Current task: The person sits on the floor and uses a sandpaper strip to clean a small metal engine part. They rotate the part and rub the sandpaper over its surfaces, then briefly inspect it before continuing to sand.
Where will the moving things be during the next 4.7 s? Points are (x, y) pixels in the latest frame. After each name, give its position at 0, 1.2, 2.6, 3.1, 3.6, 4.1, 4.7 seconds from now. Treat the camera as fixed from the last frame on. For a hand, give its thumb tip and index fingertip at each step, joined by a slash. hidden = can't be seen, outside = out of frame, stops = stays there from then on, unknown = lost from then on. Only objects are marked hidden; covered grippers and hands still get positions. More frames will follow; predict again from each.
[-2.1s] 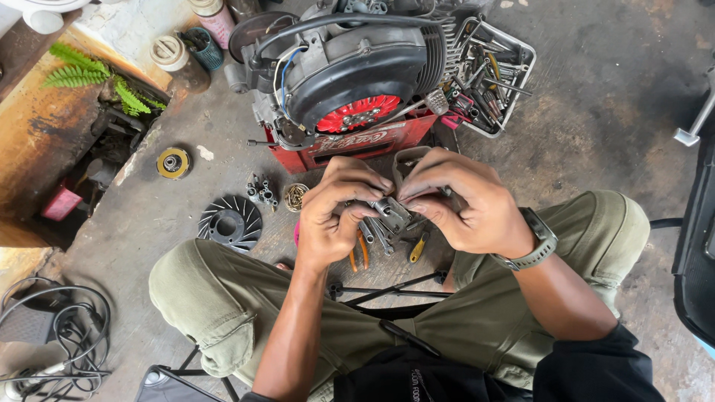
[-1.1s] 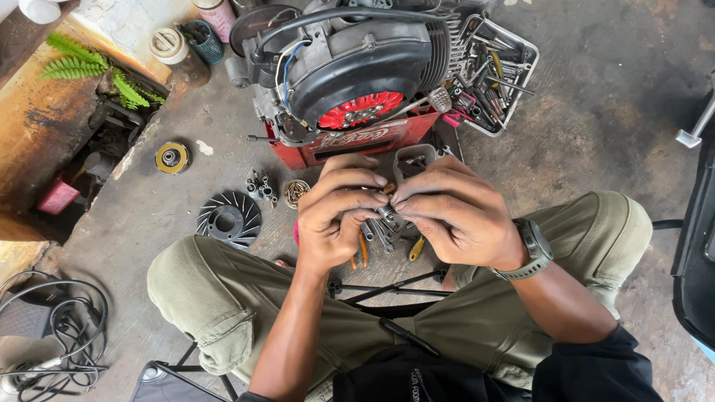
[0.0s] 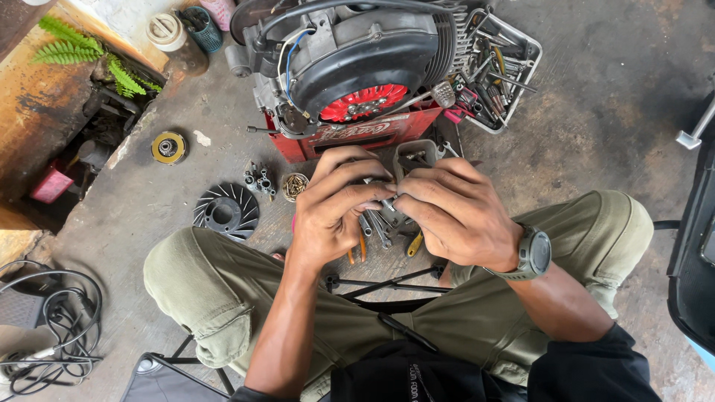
maroon sandpaper strip: hidden (438, 195) (432, 203) (428, 204) (433, 190) (434, 200) (409, 209)
left hand: (381, 200)/(394, 193) (386, 188)/(385, 172) (394, 190)/(386, 174) (397, 190)/(389, 173) (396, 189)/(387, 171) (396, 201)/(374, 162) (361, 191)/(381, 183)
right hand: (420, 198)/(397, 205) (423, 185)/(415, 166) (411, 180)/(414, 167) (410, 178)/(414, 170) (422, 162)/(418, 149) (415, 186)/(409, 175) (411, 208)/(398, 208)

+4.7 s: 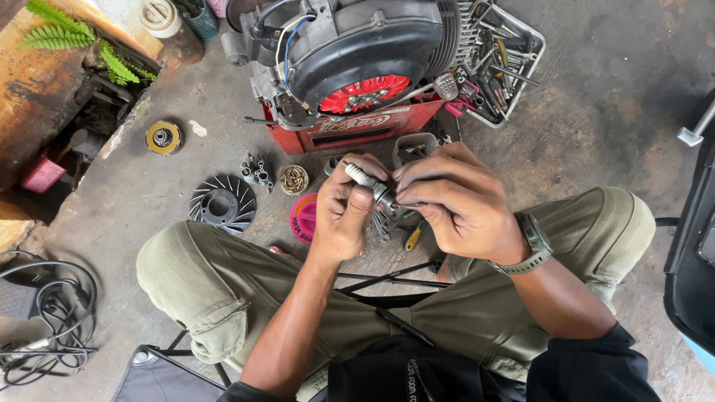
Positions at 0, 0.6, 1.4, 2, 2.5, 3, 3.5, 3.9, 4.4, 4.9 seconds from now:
left hand: (361, 186)/(381, 178) (363, 180)/(381, 178) (371, 178)/(384, 179) (364, 177)/(381, 176) (363, 174)/(373, 172) (370, 177)/(379, 174) (358, 185)/(382, 183) (364, 197)/(385, 191) (366, 185)/(382, 184) (376, 178)/(391, 184)
right hand: (413, 204)/(400, 204) (411, 199)/(400, 204) (405, 201)/(397, 211) (407, 195)/(396, 208) (405, 195)/(399, 204) (415, 188)/(404, 207) (426, 207)/(418, 213) (414, 208)/(403, 215) (416, 200)/(399, 211) (428, 210)/(405, 219)

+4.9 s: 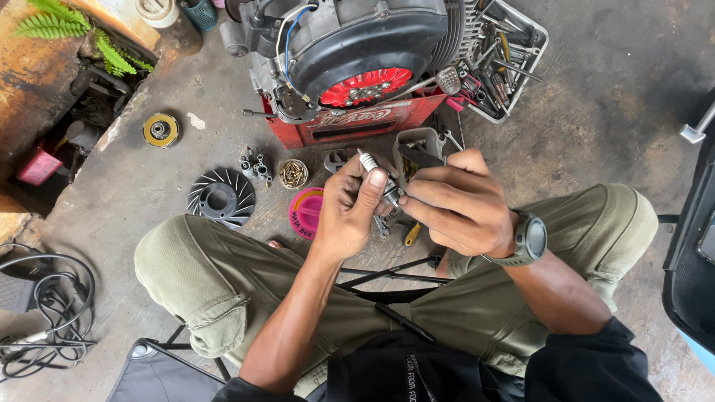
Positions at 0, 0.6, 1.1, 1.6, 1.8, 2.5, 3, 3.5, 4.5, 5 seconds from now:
white and metal spark plug: (380, 178) (379, 188) (375, 182) (369, 190) (370, 192) (370, 188) (375, 188) (371, 182) (374, 170) (369, 165)
maroon sandpaper strip: hidden (418, 217) (416, 202) (416, 212) (411, 223) (418, 213) (409, 217) (405, 211) hidden hidden
left hand: (378, 172)/(393, 179) (374, 186)/(396, 186) (370, 185)/(391, 181) (356, 195)/(390, 189) (356, 198)/(389, 191) (357, 192)/(393, 189) (367, 196)/(398, 188) (361, 192)/(391, 182) (374, 170)/(387, 163) (374, 169)/(384, 155)
right hand: (432, 205)/(407, 215) (413, 213)/(409, 214) (409, 204)/(402, 211) (423, 209)/(417, 209) (412, 217)/(407, 220) (425, 208)/(413, 210) (405, 213)/(404, 213) (399, 206)/(401, 208) (413, 186)/(404, 195) (409, 178)/(403, 182)

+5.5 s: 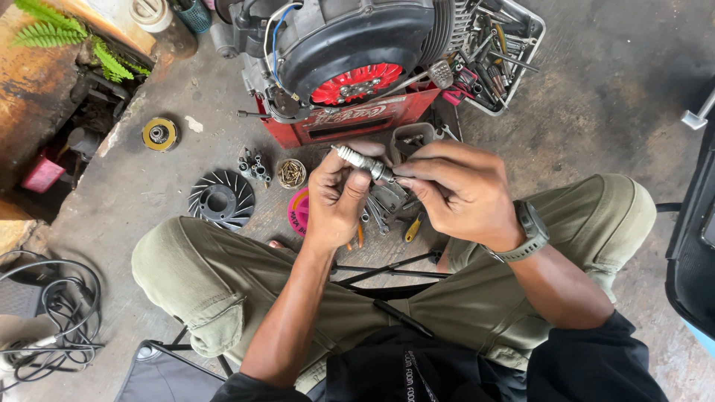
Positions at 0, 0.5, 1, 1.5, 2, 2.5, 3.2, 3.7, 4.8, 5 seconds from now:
maroon sandpaper strip: (406, 181) (402, 177) (410, 206) (403, 191) (405, 198) (405, 201) (409, 201) (393, 187) hidden hidden
left hand: (365, 171)/(377, 150) (362, 167)/(358, 143) (362, 171)/(361, 144) (365, 164)/(366, 161) (362, 169)/(361, 157) (360, 166)/(355, 151) (369, 167)/(360, 151) (367, 162)/(364, 156) (365, 157)/(356, 163) (369, 156)/(353, 163)
right hand: (408, 169)/(399, 175) (404, 169)/(388, 165) (398, 174)/(389, 177) (402, 176)/(391, 186) (398, 174)/(388, 174) (394, 167)/(383, 168) (393, 164)/(384, 162) (395, 175)/(383, 177) (393, 183)/(381, 185) (393, 191)/(378, 190)

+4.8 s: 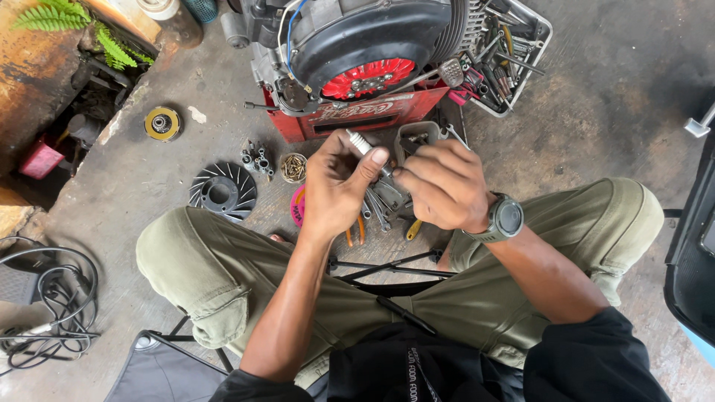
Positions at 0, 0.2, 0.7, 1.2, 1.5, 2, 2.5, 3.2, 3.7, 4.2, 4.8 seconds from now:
white and metal spark plug: (370, 153) (370, 156) (368, 154) (377, 160) (377, 163) (380, 151) (378, 152) (374, 151) (372, 148) (371, 150) (385, 161)
maroon sandpaper strip: hidden hidden (420, 170) hidden hidden hidden hidden hidden hidden (427, 177) (445, 195)
left hand: (381, 150)/(371, 156) (385, 149)/(367, 157) (383, 153)/(378, 163) (377, 150)/(387, 163) (378, 162)/(390, 164) (381, 156)/(397, 147) (374, 161)/(395, 148) (378, 161)/(384, 155) (373, 157)/(384, 143) (383, 159)/(377, 145) (400, 174)/(391, 149)
right hand: (410, 176)/(397, 179) (410, 185)/(394, 184) (407, 160)/(398, 156) (413, 167)/(404, 170) (413, 175)/(404, 176) (420, 173)/(405, 176) (418, 173)/(406, 176) (416, 172)/(405, 178) (409, 162)/(400, 165) (417, 150)/(407, 149) (431, 154)/(421, 151)

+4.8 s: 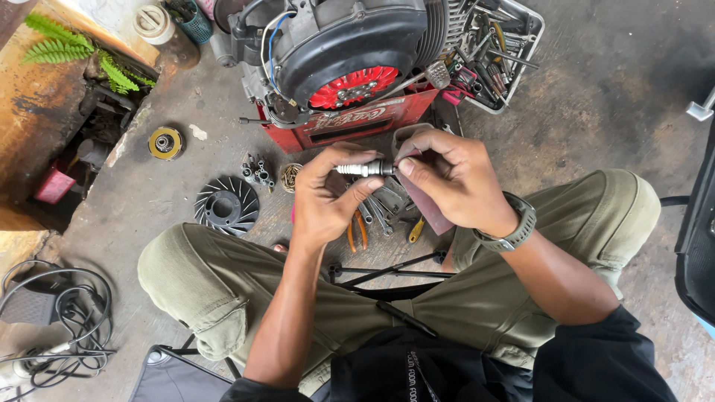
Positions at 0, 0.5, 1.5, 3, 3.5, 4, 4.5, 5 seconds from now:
white and metal spark plug: (365, 169) (375, 174) (374, 177) (378, 174) (377, 175) (382, 176) stops
maroon sandpaper strip: (425, 199) (422, 202) (421, 200) (423, 195) (414, 189) (420, 189) stops
left hand: (381, 181)/(370, 157) (385, 174)/(371, 177) (377, 170)/(373, 188) (383, 167)/(375, 184) (387, 177)/(382, 172) (390, 180)/(388, 170) (392, 178)/(388, 169) (393, 177)/(386, 174)

